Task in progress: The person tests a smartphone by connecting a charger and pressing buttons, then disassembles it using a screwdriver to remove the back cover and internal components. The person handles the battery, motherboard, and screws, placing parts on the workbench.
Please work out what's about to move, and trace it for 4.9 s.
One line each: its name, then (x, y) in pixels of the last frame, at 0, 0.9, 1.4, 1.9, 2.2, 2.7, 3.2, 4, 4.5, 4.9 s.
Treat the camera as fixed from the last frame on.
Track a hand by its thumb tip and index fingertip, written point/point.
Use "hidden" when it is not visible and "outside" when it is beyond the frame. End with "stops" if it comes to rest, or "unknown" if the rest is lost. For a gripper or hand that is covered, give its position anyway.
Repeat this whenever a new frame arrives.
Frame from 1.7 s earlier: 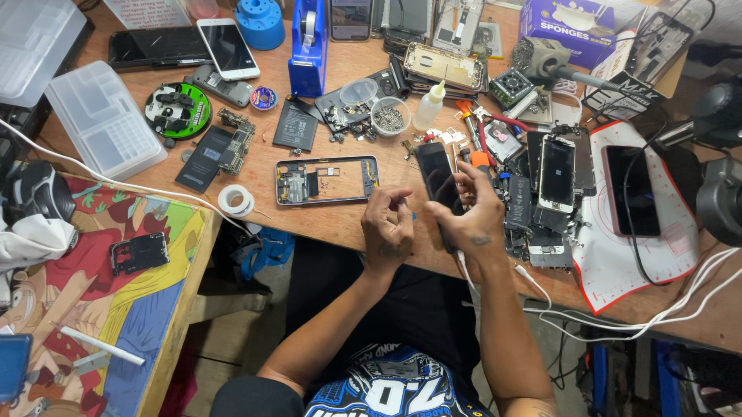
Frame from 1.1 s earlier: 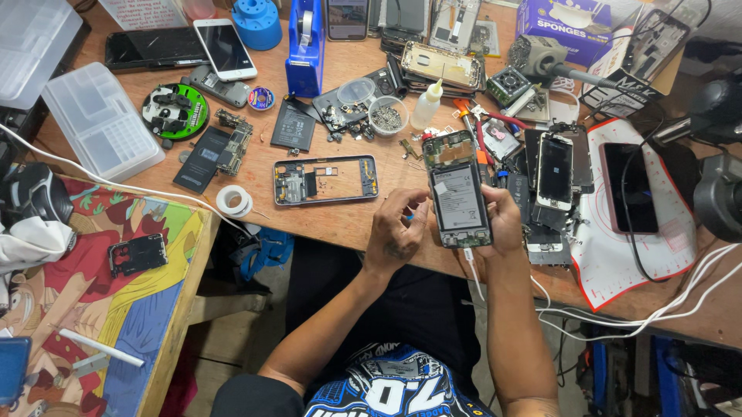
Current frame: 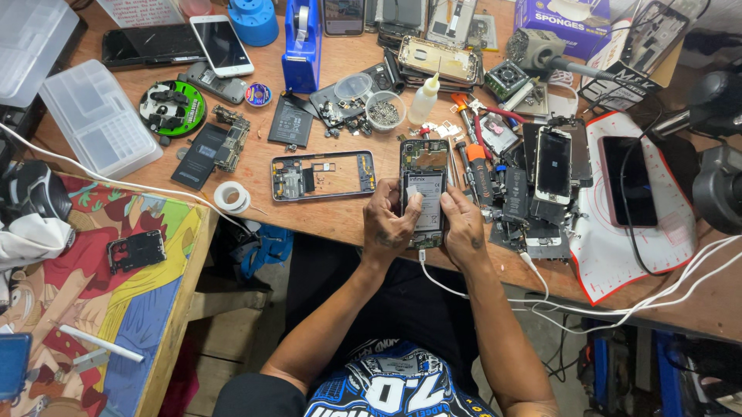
black smartphone with exposed battery: (423, 192) (404, 191) (405, 192) (409, 192) (409, 192) (411, 189) (417, 192) (429, 191) (426, 196) (416, 194)
left hand: (419, 194)/(411, 189) (401, 193)/(394, 192) (403, 191)/(398, 188) (406, 193)/(402, 183) (406, 196)/(400, 188) (404, 196)/(400, 182) (405, 201)/(408, 183) (413, 197)/(411, 181) (408, 194)/(406, 198) (394, 191)/(394, 197)
right hand: (444, 195)/(430, 182) (431, 183)/(444, 176) (445, 175)/(454, 183) (443, 189)/(450, 193) (451, 186)/(460, 187) (444, 188)/(442, 181) (425, 203)/(435, 177) (436, 202)/(450, 179) (433, 208)/(446, 184) (425, 205)/(436, 183)

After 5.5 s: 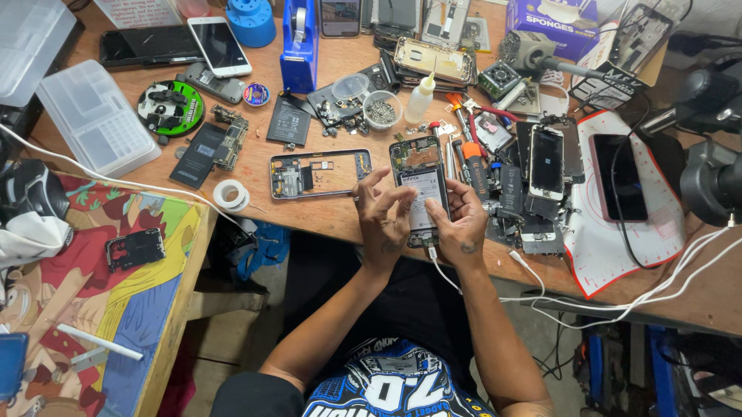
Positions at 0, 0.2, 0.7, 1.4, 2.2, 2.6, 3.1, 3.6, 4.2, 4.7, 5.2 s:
left hand: (412, 196)/(411, 192) (416, 201)/(414, 193) (416, 196)/(393, 170) (414, 194)/(408, 189) (415, 195)/(408, 191) (417, 194)/(410, 190) (419, 193)/(411, 190) (422, 192)/(412, 187) (418, 189)/(409, 185) (408, 193)/(407, 175) (415, 196)/(409, 181)

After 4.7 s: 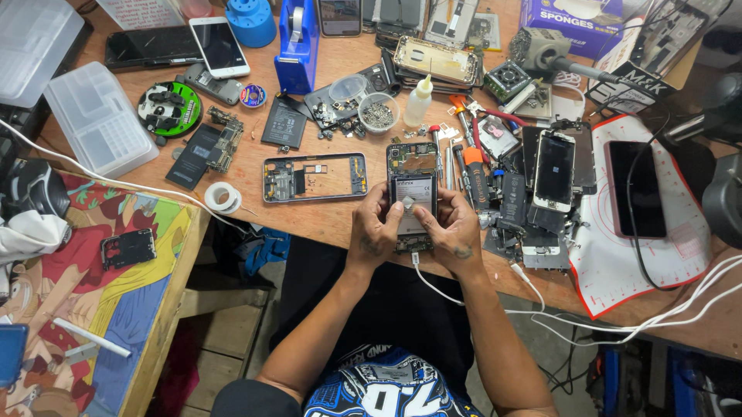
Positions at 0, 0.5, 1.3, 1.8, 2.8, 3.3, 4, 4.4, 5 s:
black smartphone with exposed battery: (413, 196) (412, 197) (413, 197) (417, 199) (416, 202) (416, 202) (417, 202) (408, 195) (395, 182)
white charging cable: (432, 287) (432, 287) (432, 287) (432, 287) (432, 287) (432, 287) (432, 287) (432, 287) (447, 305)
left hand: (398, 203)/(398, 184) (405, 206)/(400, 190) (407, 206)/(402, 190) (404, 206)/(403, 191) (406, 212)/(404, 195) (405, 211)/(404, 193) (400, 210)/(404, 187) (395, 203)/(396, 178) (386, 193)/(384, 178)
right hand: (416, 209)/(426, 192) (416, 213)/(426, 193) (424, 206)/(428, 193) (416, 202)/(428, 196) (422, 206)/(425, 197) (422, 202)/(426, 197) (421, 203)/(426, 197) (408, 212)/(420, 179) (414, 239)/(426, 233)

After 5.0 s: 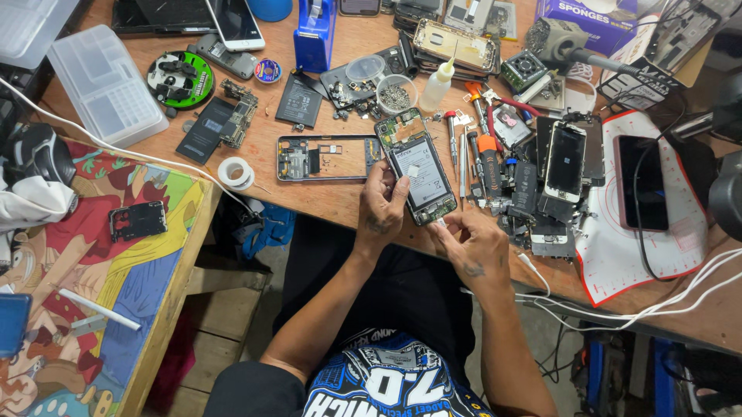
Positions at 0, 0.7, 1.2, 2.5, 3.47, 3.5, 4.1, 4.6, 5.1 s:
black smartphone with exposed battery: (415, 167) (411, 168) (424, 172) (401, 185) (400, 179) (401, 179) stops
white charging cable: (466, 291) (469, 293) (449, 312) (449, 312) (455, 244) stops
left hand: (406, 177)/(404, 163) (401, 178)/(398, 162) (430, 193)/(418, 165) (414, 192)/(431, 184) (411, 187)/(412, 148) (412, 187)/(413, 148) (414, 187)/(417, 147) (416, 188)/(419, 149) (418, 191)/(421, 152)
right hand: (433, 225)/(445, 220) (433, 226)/(442, 223) (424, 222)/(441, 185) (447, 307)/(450, 283) (455, 251)/(454, 242) (454, 246)/(453, 239) (453, 241)/(443, 243) stops

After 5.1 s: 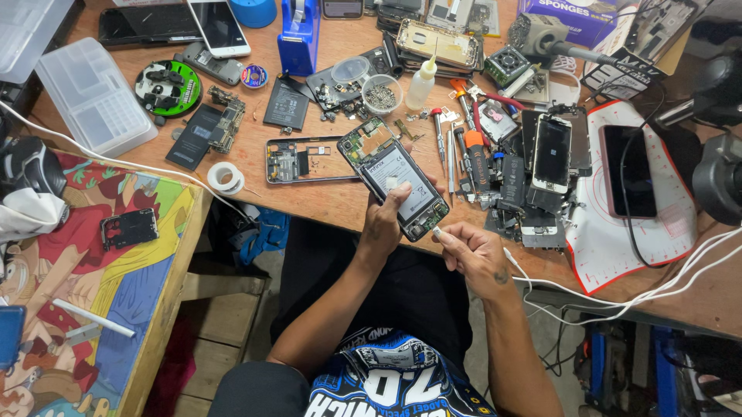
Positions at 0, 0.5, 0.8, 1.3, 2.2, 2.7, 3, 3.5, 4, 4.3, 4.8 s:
black smartphone with exposed battery: (393, 178) (389, 174) (398, 174) (416, 162) (419, 169) stops
white charging cable: (438, 234) (433, 229) (444, 253) stops
left hand: (405, 186)/(407, 148) (399, 182)/(401, 150) (413, 178)/(412, 168) (405, 183)/(394, 148) (406, 188)/(400, 152) stops
right hand: (445, 235)/(437, 239) (437, 236)/(453, 208) (410, 229)/(424, 187) (424, 203)/(427, 179) (438, 176)/(433, 167) stops

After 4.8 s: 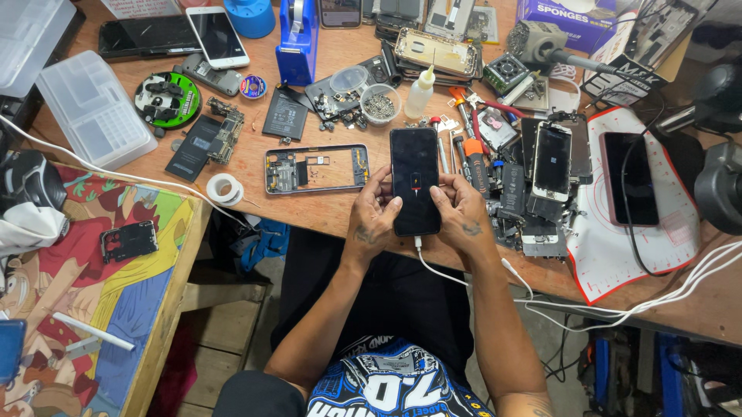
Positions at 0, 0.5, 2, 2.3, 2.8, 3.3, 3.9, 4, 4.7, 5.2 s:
left hand: (401, 199)/(396, 165) (397, 201)/(392, 167) (397, 211)/(388, 190) (396, 214)/(385, 185) (380, 191)/(394, 179) (380, 203)/(394, 201) stops

